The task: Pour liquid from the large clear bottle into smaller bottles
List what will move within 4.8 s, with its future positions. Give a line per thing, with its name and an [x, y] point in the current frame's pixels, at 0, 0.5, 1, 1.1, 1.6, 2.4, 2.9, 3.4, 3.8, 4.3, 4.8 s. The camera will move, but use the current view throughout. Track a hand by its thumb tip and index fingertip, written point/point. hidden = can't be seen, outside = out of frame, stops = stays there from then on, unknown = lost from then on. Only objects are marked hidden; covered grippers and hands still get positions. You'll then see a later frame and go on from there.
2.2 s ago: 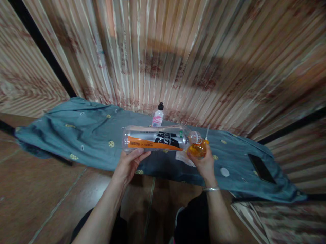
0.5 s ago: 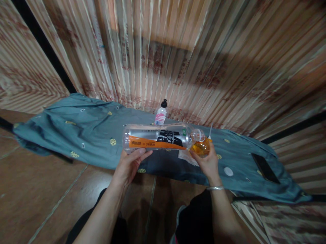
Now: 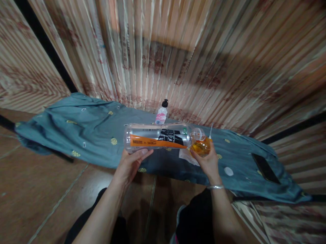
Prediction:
left hand: [150, 149]/[143, 141] [152, 151]/[144, 140] [155, 152]/[148, 141] stops

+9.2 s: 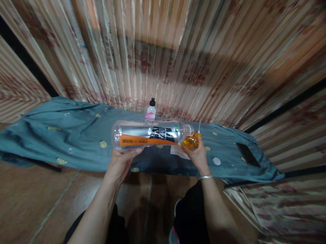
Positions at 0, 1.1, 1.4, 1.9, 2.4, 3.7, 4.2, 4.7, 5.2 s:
left hand: [146, 149]/[137, 137] [145, 151]/[136, 138] [145, 150]/[137, 137] [145, 149]/[137, 138] [144, 150]/[137, 137] [145, 149]/[137, 137] [144, 148]/[137, 138] [144, 148]/[135, 133] [143, 148]/[133, 130]

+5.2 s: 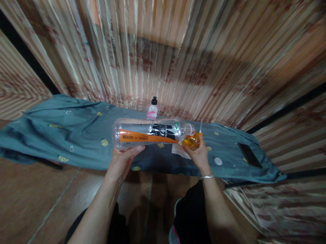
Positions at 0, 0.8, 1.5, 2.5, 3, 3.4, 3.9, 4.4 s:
left hand: [145, 146]/[134, 129] [145, 146]/[135, 129] [145, 146]/[136, 131] [145, 146]/[134, 128] [144, 147]/[136, 136] [144, 148]/[135, 138] [141, 148]/[134, 138] [129, 141]/[130, 136]

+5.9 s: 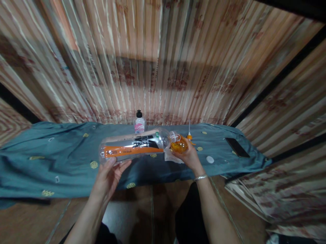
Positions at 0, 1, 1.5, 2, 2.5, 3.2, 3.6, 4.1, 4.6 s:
large clear bottle with orange and silver label: [135, 146] [136, 143] [137, 141] [136, 138] [134, 139] [132, 141] stops
left hand: [118, 155]/[118, 150] [121, 152]/[118, 143] [120, 150]/[118, 144] [120, 145]/[119, 142] [119, 146]/[118, 139] [119, 147]/[117, 140] [118, 149]/[116, 146] [125, 153]/[120, 145] [129, 153]/[122, 142]

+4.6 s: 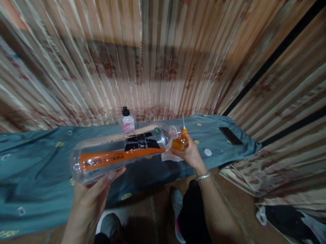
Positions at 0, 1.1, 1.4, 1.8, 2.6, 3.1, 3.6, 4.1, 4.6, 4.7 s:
large clear bottle with orange and silver label: [122, 151] [120, 151] [120, 151] [120, 151] [118, 152] stops
left hand: [118, 167]/[107, 152] [108, 167]/[103, 152] [102, 168]/[101, 154] [100, 168]/[98, 159] [99, 168]/[97, 156] [97, 169]/[94, 158] [95, 169]/[95, 155] stops

